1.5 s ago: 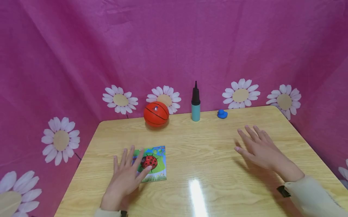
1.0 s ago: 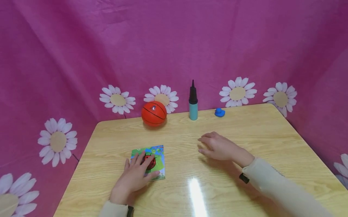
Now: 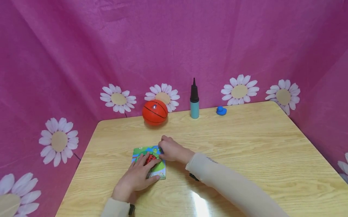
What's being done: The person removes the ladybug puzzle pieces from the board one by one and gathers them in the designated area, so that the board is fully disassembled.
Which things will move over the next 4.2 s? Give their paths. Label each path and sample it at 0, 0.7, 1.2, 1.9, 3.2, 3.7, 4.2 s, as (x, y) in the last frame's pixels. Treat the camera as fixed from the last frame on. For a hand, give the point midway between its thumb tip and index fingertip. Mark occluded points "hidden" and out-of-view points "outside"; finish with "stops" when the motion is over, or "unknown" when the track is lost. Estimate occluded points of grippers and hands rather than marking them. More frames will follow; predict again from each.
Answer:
blue and green corner puzzle piece: (158, 151) (159, 150) (157, 150) (197, 144) (229, 142) stops
right hand: (162, 151) (162, 150) (161, 147) (198, 142) (226, 136) (199, 136) (163, 149)

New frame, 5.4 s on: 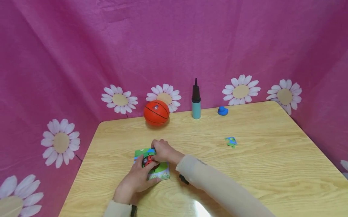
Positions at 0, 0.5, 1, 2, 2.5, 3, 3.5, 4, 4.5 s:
blue, green and red edge puzzle piece: (151, 153) (151, 152) (177, 150) (210, 145) stops
right hand: (155, 152) (156, 149) (180, 147) (211, 141) (203, 138) (175, 141) (153, 155) (148, 155) (148, 155)

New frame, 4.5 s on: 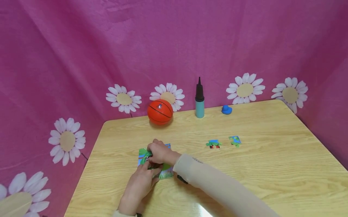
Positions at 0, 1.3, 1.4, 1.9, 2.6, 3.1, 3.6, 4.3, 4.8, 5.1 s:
green corner puzzle piece with ladybug eye: (145, 154) (161, 149) (166, 148) (190, 145) (196, 145) stops
right hand: (151, 154) (163, 145) (168, 144) (190, 142) (197, 142) (180, 143) (165, 160) (166, 159) (166, 156) (170, 152)

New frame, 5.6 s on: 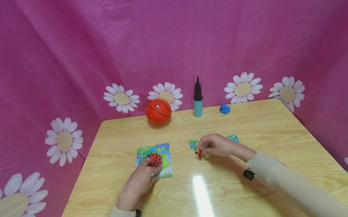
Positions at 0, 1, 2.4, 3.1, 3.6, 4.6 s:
red and light green edge puzzle piece: (202, 154) (236, 155) stops
right hand: (202, 149) (234, 151) (184, 151) (159, 161) (155, 160) (155, 156)

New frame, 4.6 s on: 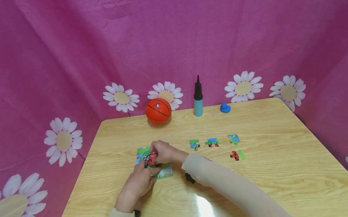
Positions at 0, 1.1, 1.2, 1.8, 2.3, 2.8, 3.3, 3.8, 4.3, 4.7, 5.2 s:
red black-spotted center puzzle piece: (153, 158) (153, 159) (152, 157) (179, 152) (213, 159) stops
left hand: (162, 171) (163, 173) (163, 173) (161, 171) (158, 171) (157, 170) (147, 161) stops
right hand: (155, 156) (154, 157) (153, 156) (180, 149) (212, 153) (216, 154) (204, 147) (169, 156) (153, 167) (150, 162) (150, 161)

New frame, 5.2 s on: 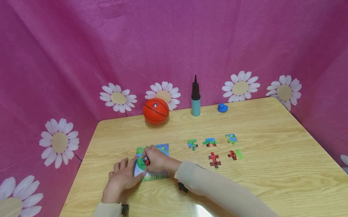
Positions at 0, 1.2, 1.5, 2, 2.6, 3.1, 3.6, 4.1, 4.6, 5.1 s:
green edge puzzle piece: (142, 162) (174, 159) (193, 160) (197, 160) stops
green and white grass corner puzzle piece: (163, 175) (163, 175) (163, 175) (163, 175) (163, 175) (163, 175) (162, 172) (162, 172) (161, 169) (168, 165)
left hand: (145, 161) (145, 162) (145, 162) (145, 162) (145, 160) (158, 165) (156, 159) stops
right hand: (148, 162) (178, 155) (196, 155) (199, 155) (169, 162) (166, 167) (166, 166) (167, 165) (166, 165) (173, 158)

